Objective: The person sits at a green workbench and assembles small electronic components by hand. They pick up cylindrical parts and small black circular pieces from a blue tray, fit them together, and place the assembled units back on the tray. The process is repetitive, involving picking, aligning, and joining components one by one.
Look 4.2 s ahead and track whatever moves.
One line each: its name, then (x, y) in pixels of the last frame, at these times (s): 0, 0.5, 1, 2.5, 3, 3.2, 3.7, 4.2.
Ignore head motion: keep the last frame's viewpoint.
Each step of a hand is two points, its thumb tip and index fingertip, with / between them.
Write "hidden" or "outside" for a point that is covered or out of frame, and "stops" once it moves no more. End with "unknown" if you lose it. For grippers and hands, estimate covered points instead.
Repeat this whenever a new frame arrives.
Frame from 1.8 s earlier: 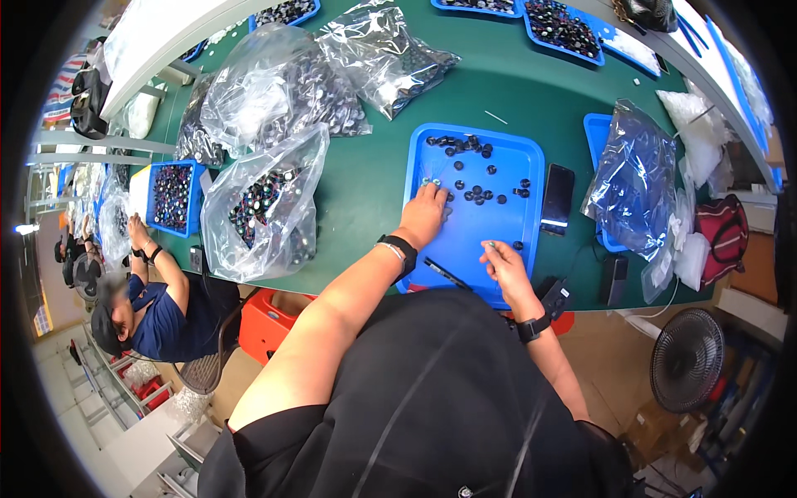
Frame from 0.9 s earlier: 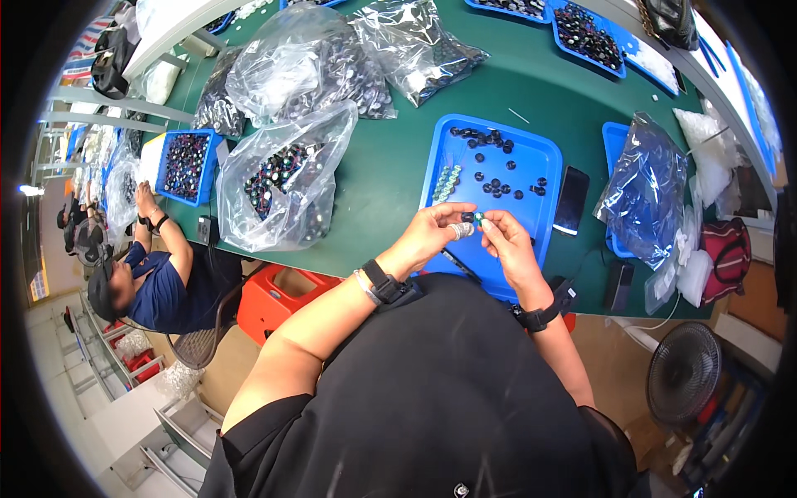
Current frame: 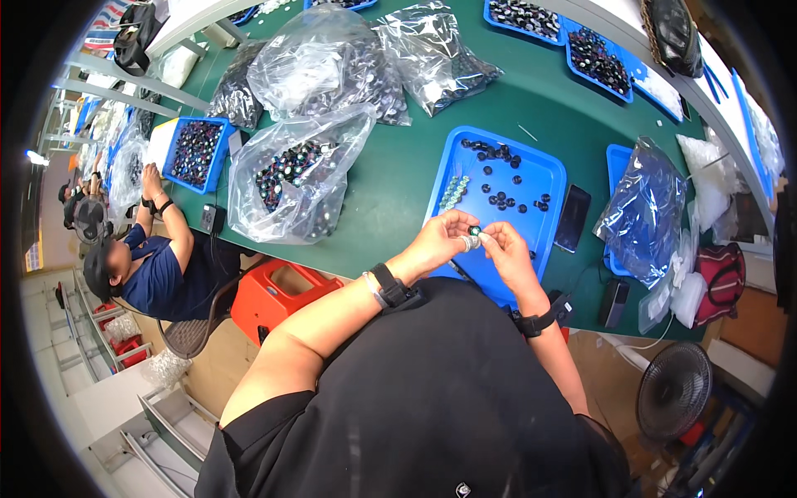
strip of small green circuit boards: (479, 234) (472, 237) (496, 253) (487, 228) (476, 231) (473, 233) (478, 238) (466, 252)
small black round cap: (474, 230) (466, 216) (383, 198) hidden hidden hidden hidden hidden
small black round cap: hidden hidden hidden (477, 230) (470, 228) (466, 230) (439, 212) (400, 224)
left hand: (477, 241)/(476, 224) (464, 220)/(464, 209) (380, 204)/(378, 194) (471, 241)/(480, 224) (469, 235)/(471, 219) (465, 233)/(466, 224) (443, 222)/(441, 217) (402, 228)/(400, 217)
right hand: (483, 236)/(484, 235) (476, 241)/(472, 238) (495, 253)/(493, 252) (493, 230)/(486, 225) (479, 232)/(476, 230) (475, 236)/(472, 235) (479, 237)/(477, 237) (456, 261)/(465, 249)

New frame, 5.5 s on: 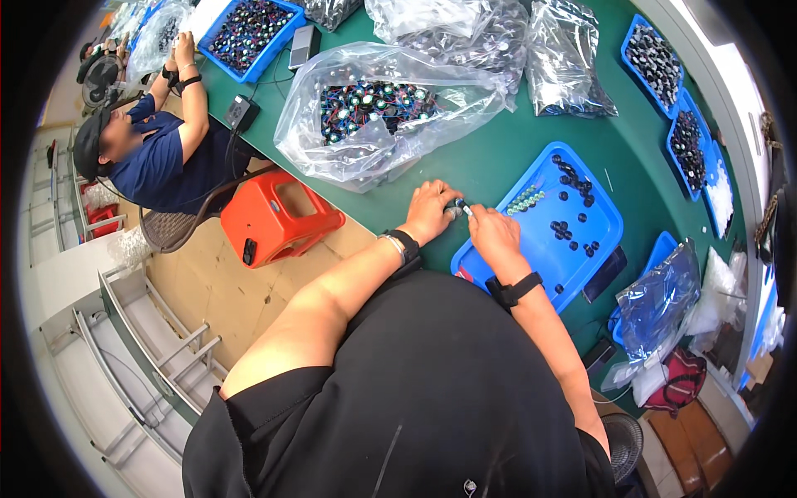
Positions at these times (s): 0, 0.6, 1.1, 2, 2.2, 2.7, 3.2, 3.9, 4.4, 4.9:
black pen-like tool: (468, 212) (477, 213) (498, 277) stops
strip of small green circuit boards: hidden hidden (525, 264) (528, 256) (537, 269) (548, 285) (556, 266) (532, 262) (528, 259) (522, 253)
small black round cap: (458, 203) (459, 202) (493, 226) (482, 188) hidden hidden hidden hidden hidden hidden
small black round cap: hidden hidden hidden hidden hidden (549, 222) (542, 247) (527, 258) (524, 254) (483, 210)
left hand: (453, 212)/(461, 197) (454, 211)/(460, 197) (493, 241)/(496, 223) (472, 197)/(484, 178) (407, 114)/(405, 78) (540, 230)/(550, 219) (536, 257)/(545, 240) (520, 265)/(534, 252) (523, 257)/(526, 248) (481, 210)/(480, 205)
right hand: (475, 219)/(477, 212) (482, 223)/(487, 213) (514, 255)/(516, 250) (519, 249)/(513, 247) (531, 264)/(528, 258) (546, 288)/(546, 281) (558, 271)/(556, 261) (534, 266)/(536, 261) (526, 262)/(524, 256) (520, 257)/(521, 251)

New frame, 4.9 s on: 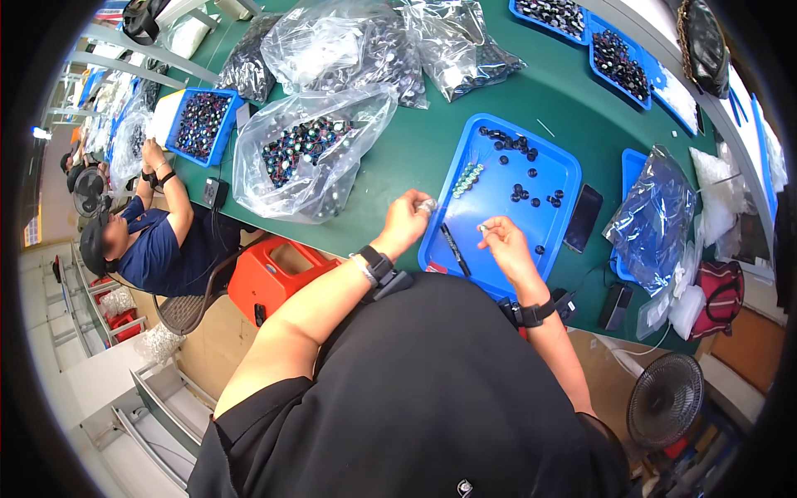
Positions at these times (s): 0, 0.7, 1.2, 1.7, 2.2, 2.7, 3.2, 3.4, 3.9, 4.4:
black pen-like tool: (455, 250) (455, 250) (455, 250) (455, 250) (455, 250) (455, 250) (455, 250) (455, 250) (455, 250) (444, 214)
strip of small green circuit boards: (482, 228) (531, 246) (518, 248) (491, 228) (486, 223) (481, 222) (477, 228) (478, 225) (474, 242) hidden
small black round cap: hidden hidden hidden (474, 219) (474, 216) (478, 217) (471, 221) (462, 202) (406, 213) (410, 211)
left hand: (428, 203)/(427, 200) (288, 157)/(281, 137) (467, 227)/(472, 212) (473, 219)/(478, 213) (474, 229)/(477, 210) (476, 231)/(480, 211) (473, 222)/(472, 214) (460, 203)/(459, 195) (403, 217)/(402, 203) (399, 216)/(400, 196)
right hand: (481, 232)/(481, 226) (518, 244)/(526, 240) (502, 245)/(512, 243) (490, 230)/(486, 222) (489, 225)/(486, 218) (483, 224)/(485, 221) (479, 230)/(476, 226) (480, 222)/(479, 219) (461, 246)/(469, 242) (452, 228)/(458, 227)

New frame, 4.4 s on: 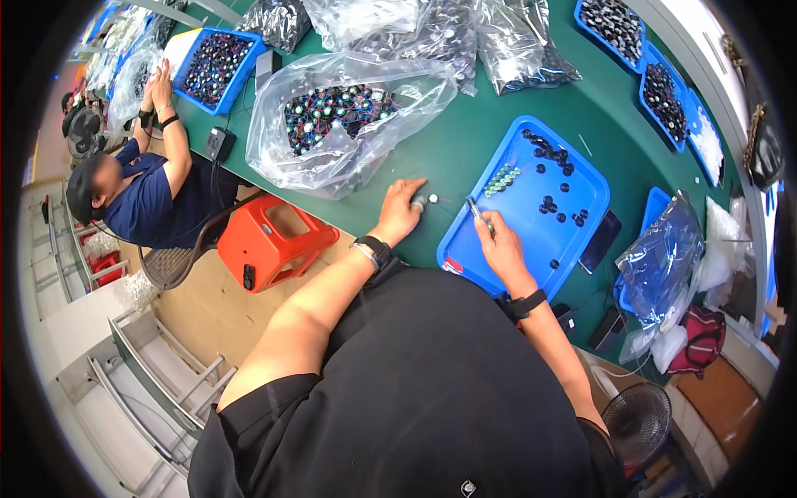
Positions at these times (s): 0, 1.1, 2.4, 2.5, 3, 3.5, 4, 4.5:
black pen-like tool: (478, 215) (436, 200) (482, 259) stops
small black round cap: hidden hidden hidden hidden hidden (499, 213) (516, 227) (509, 227)
left hand: (421, 202)/(426, 181) (429, 209)/(435, 193) (407, 173)/(423, 153) (423, 189)/(438, 173) (490, 226)/(504, 215) (498, 222)/(504, 208) (515, 238)/(521, 219) (507, 238)/(513, 218)
right hand: (477, 227)/(483, 227) (444, 211)/(451, 212) (571, 217)/(574, 212) (553, 221)/(555, 216) (522, 245)/(520, 243) (531, 243)/(528, 234) (535, 240)/(532, 231) (527, 241)/(524, 233)

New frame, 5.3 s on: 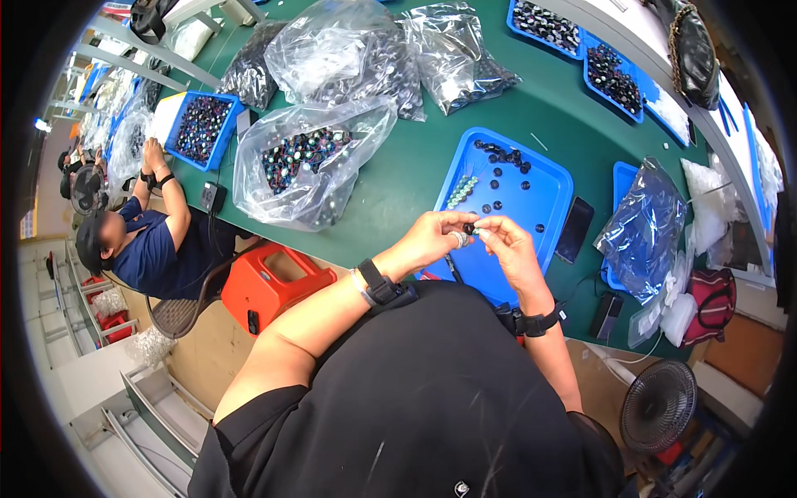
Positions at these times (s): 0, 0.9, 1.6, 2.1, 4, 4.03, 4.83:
strip of small green circuit boards: (464, 192) (464, 192) (464, 192) (456, 209) (491, 241) stops
small black round cap: (468, 229) (470, 232) (384, 200) hidden hidden hidden hidden
left hand: (464, 240)/(477, 221) (469, 237)/(471, 228) (380, 205)/(382, 192) (309, 166)/(305, 144) (476, 247)/(485, 230) stops
right hand: (481, 233)/(477, 226) (476, 236)/(477, 227) (491, 237)/(490, 232) (465, 212)/(459, 204) (495, 244)/(488, 244) (494, 244)/(488, 244) (487, 240)/(483, 247)

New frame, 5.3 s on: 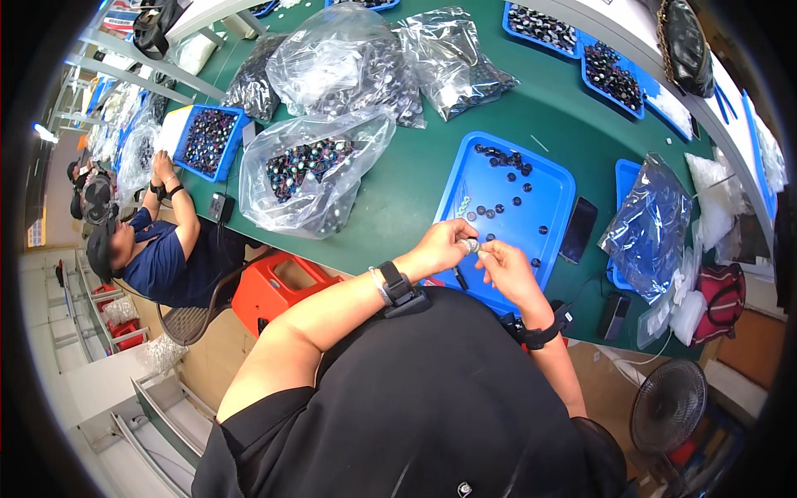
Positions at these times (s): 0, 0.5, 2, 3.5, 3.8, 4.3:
strip of small green circuit boards: (478, 248) (480, 254) (477, 241) (470, 246) (478, 242) (497, 257)
small black round cap: (473, 242) (418, 228) hidden hidden hidden hidden
small black round cap: hidden hidden (465, 236) (461, 238) (428, 213) hidden
left hand: (472, 244)/(474, 236) (417, 228)/(419, 225) (461, 239)/(465, 227) (462, 242)/(461, 230) (428, 211)/(428, 207) (296, 162)/(287, 149)
right hand: (482, 252)/(478, 254) (478, 256)/(477, 255) (473, 247)/(475, 231) (469, 254)/(463, 244) (478, 245)/(473, 238) (497, 260)/(494, 253)

